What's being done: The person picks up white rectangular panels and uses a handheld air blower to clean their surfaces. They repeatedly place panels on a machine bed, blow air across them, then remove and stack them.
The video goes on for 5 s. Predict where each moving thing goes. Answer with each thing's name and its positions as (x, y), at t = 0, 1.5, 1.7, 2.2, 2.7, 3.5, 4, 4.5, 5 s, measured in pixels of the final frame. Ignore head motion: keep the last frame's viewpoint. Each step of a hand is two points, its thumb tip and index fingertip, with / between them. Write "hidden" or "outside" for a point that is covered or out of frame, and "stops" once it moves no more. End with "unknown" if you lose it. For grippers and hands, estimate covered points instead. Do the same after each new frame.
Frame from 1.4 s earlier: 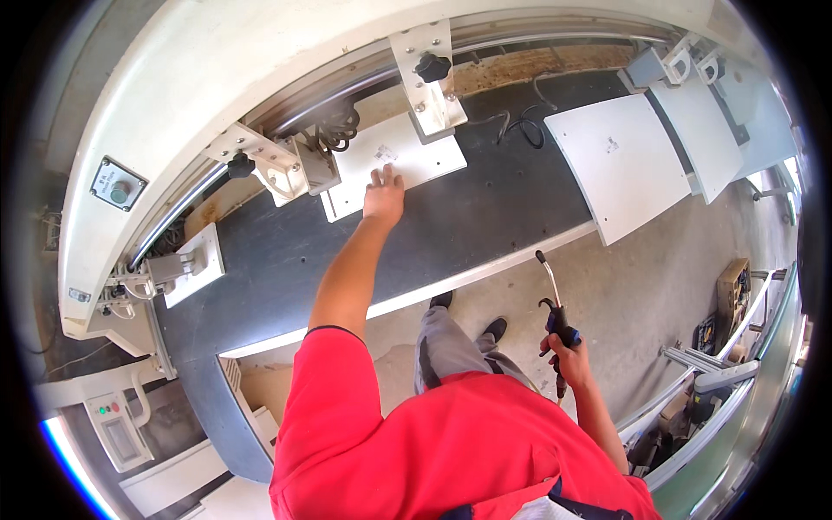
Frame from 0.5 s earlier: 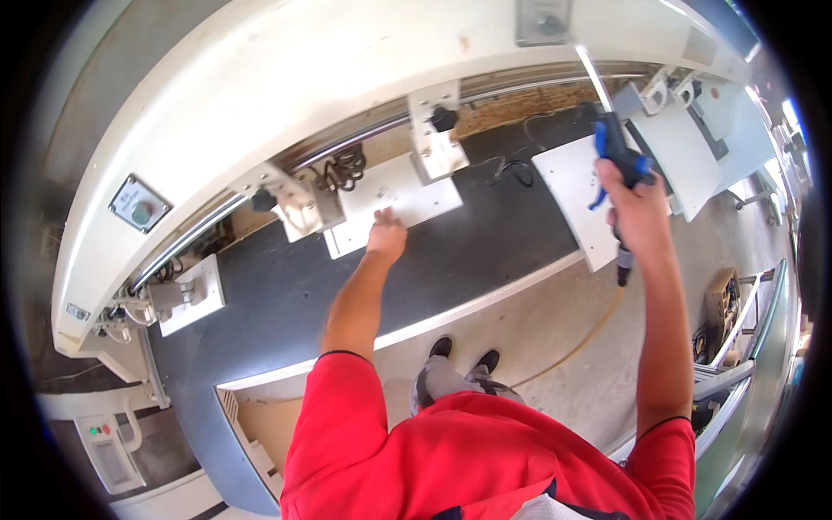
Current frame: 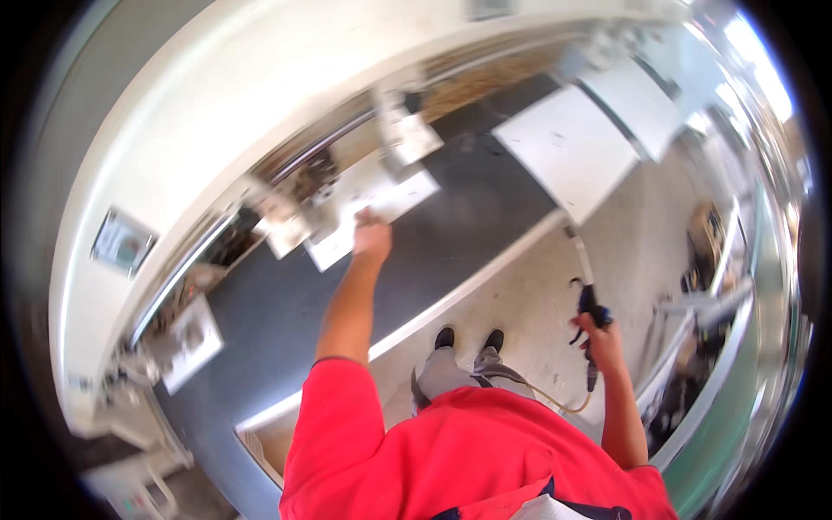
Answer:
blue and black air blow gun: (590, 307) (558, 467) (541, 476) (466, 486) (404, 442) (399, 425) (389, 411) (367, 426) (338, 360)
white rectangular drilled panel: (369, 205) (353, 203) stops
long narrow white drilled panel: (189, 343) (189, 343) (189, 343) (189, 343) (189, 343) (189, 343) (195, 359) (217, 415) outside
left hand: (377, 230)/(370, 221) (438, 424)/(436, 417) (403, 453)/(398, 445) (416, 494)/(411, 489) (433, 508)/(430, 506) (244, 421)/(232, 414) (212, 376)/(197, 369) (237, 433)/(222, 429) outside
right hand: (576, 316)/(574, 319) (553, 477)/(551, 478) (533, 486)/(535, 488) (469, 492)/(475, 493) (406, 450)/(414, 452) (400, 434)/(404, 438) (383, 419)/(392, 420) (370, 435)/(378, 441) (329, 360)/(340, 364)

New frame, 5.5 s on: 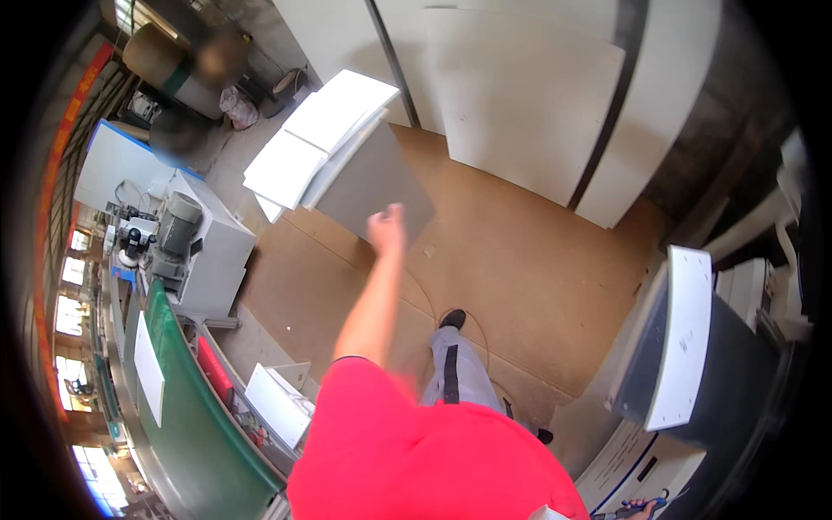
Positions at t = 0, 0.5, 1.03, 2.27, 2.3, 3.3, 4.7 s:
blue and black air blow gun: (645, 506) (674, 466) (601, 482) outside outside outside outside
white rectangular drilled panel: (285, 169) (279, 166) (633, 264) (731, 441) (732, 440) (734, 454) (734, 454)
left hand: (397, 210)/(386, 217) (292, 201)/(296, 205) (566, 290)/(577, 275) (716, 439)/(719, 444) (718, 439)/(720, 444) unknown
right hand: (656, 492)/(648, 490) (693, 450)/(679, 457) (592, 487)/(589, 487) outside unknown

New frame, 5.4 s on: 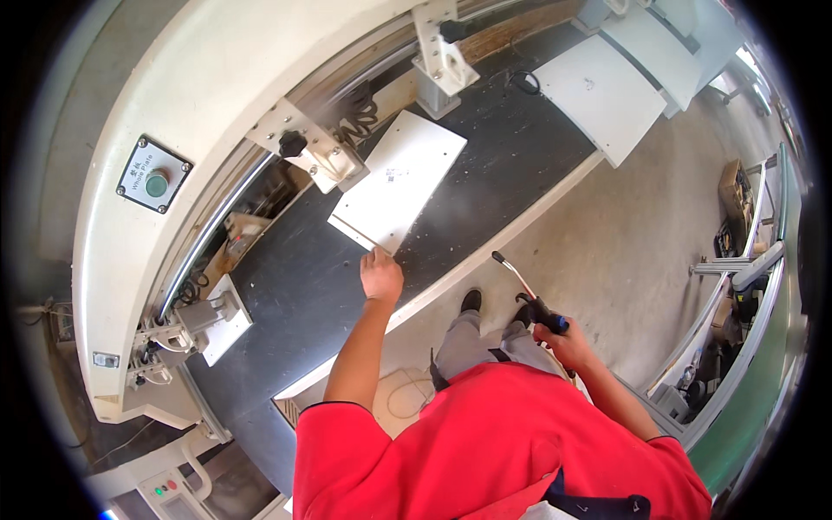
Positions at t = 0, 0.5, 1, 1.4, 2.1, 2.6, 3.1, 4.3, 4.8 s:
blue and black air blow gun: (545, 316) (594, 319) (584, 306) (576, 254) (662, 230) (689, 246) (582, 254) (449, 471) (448, 506)
white rectangular drilled panel: (398, 179) (392, 179) (399, 178) (420, 201) (530, 195) (601, 94) hidden hidden (601, 85)
left hand: (390, 263)/(386, 259) (374, 265)/(367, 259) (356, 225)/(345, 226) (413, 246)/(376, 233) (523, 235)/(507, 244) (598, 144)/(580, 141) (486, 469)/(479, 472) outside outside
right hand: (538, 328)/(539, 331) (586, 330)/(586, 332) (574, 323)/(578, 325) (558, 277)/(566, 290) (653, 233)/(653, 242) (687, 245)/(680, 251) (580, 245)/(585, 252) (417, 477)/(437, 471) (444, 510)/(457, 500)

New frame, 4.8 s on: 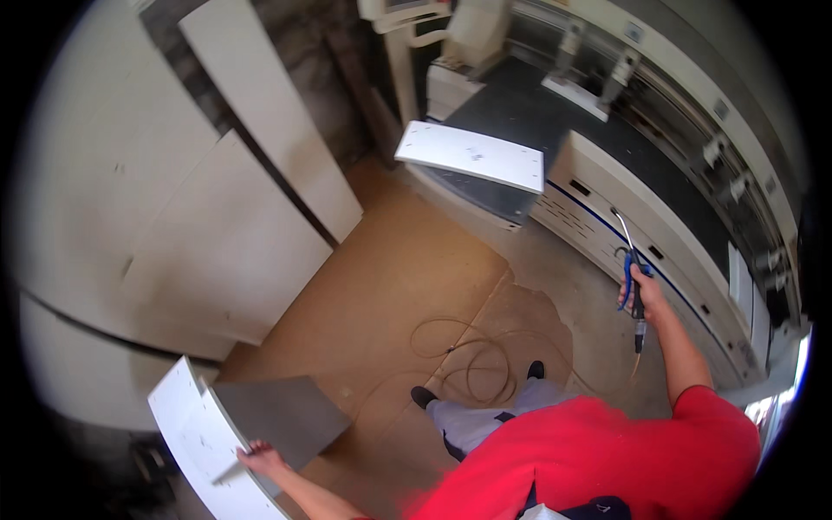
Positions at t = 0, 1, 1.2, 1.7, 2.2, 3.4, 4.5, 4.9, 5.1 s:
blue and black air blow gun: (634, 268) (710, 314) (725, 306) (733, 287) (760, 255) (719, 279) (664, 219) (669, 220) (655, 208)
white rectangular drilled panel: (575, 97) (575, 97) (575, 97) (575, 97) (575, 97) (575, 97) (602, 156) (573, 130) (572, 122)
white rectangular drilled panel: (208, 445) (686, 199) (693, 202) (703, 203) (700, 201) stops
left hand: (234, 447)/(243, 442) (669, 218)/(664, 213) (683, 222)/(679, 218) (687, 227)/(690, 224) (683, 213)/(687, 214) (649, 182)/(648, 177) (593, 157)/(583, 163) (570, 130)/(562, 117) (567, 138)/(573, 129)
right hand: (635, 264)/(627, 281) (714, 310)/(710, 319) (723, 305)/(720, 314) (733, 284)/(728, 290) (761, 252)/(755, 256) (720, 276)/(714, 284) (663, 219)/(662, 228) (667, 218)/(662, 227) (653, 205)/(649, 215)

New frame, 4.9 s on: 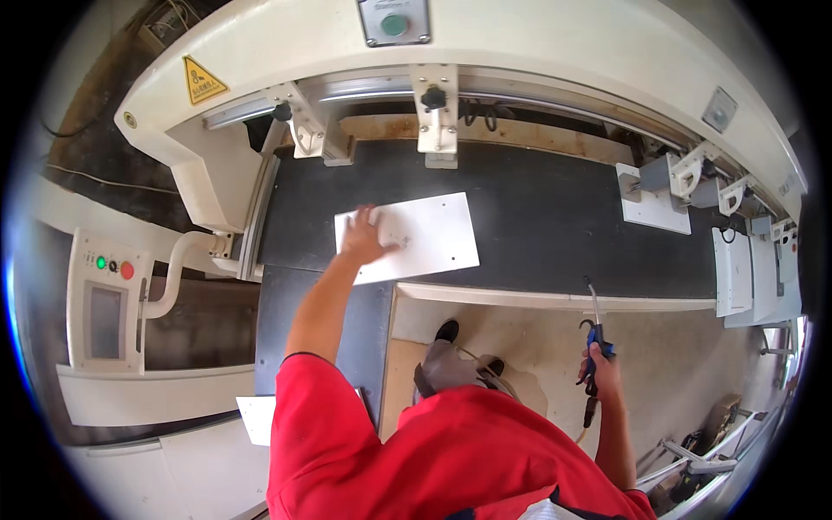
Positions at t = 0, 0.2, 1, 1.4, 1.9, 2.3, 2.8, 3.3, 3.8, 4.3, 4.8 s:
blue and black air blow gun: (597, 342) (567, 341) (563, 338) (611, 367) (602, 390) (619, 441) (617, 427) (662, 401) (669, 386) (700, 389) (675, 400)
white rectangular drilled panel: (408, 238) (401, 224) (401, 169) (399, 162) stops
white rectangular drilled panel: (653, 200) (653, 200) (653, 200) (653, 200) (653, 200) (653, 200) (653, 200) (653, 200) (659, 209) (677, 247) (680, 266)
left hand: (399, 253)/(384, 223) (401, 263)/(408, 234) (387, 201)/(401, 183) (400, 166)/(398, 161) (344, 25)/(346, 34) (503, 238)/(501, 231) (617, 288)/(623, 274) (619, 241)/(623, 220) (621, 237)/(622, 216) (658, 310)/(659, 290) (638, 292)/(650, 266)
right hand: (592, 345)/(584, 357) (563, 344)/(557, 356) (557, 342)/(551, 351) (607, 364)/(597, 371) (598, 391)/(585, 403) (619, 440)/(608, 444) (619, 434)/(619, 436) (658, 405)/(654, 406) (667, 391)/(664, 400) (696, 393)/(691, 398) (679, 405)/(678, 410)

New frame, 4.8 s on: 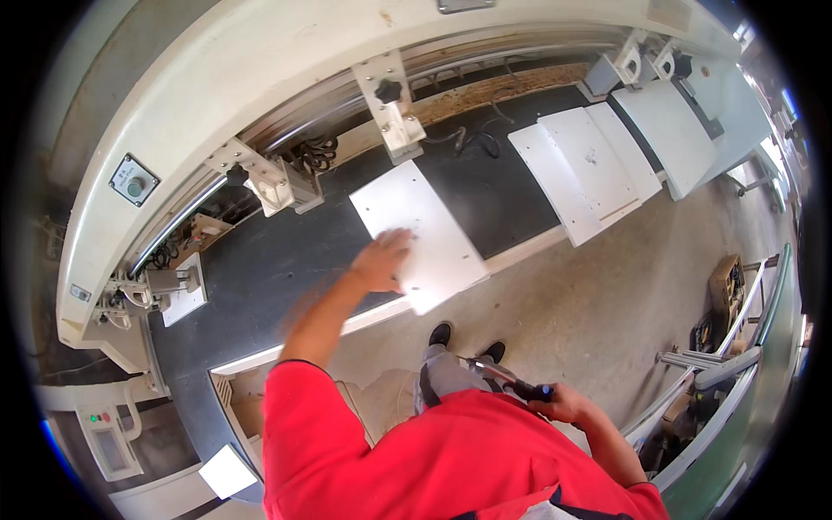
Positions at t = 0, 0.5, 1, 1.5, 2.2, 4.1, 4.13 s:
blue and black air blow gun: (528, 390) (539, 331) (573, 231) (595, 133) (434, 357) (443, 407) (474, 408)
white rectangular drilled panel: (419, 237) (376, 188) (374, 182) (368, 182) (344, 199) stops
left hand: (398, 288)/(406, 249) (394, 216)/(385, 205) (379, 213)/(377, 207) (383, 216)/(379, 211) (379, 365)/(372, 349) (299, 458)/(288, 446) (305, 456)/(296, 444)
right hand: (536, 396)/(541, 400) (531, 342)/(526, 342) (559, 242)/(551, 248) (582, 148)/(571, 159) (440, 365)/(450, 369) (430, 412)/(429, 416) (465, 408)/(460, 412)

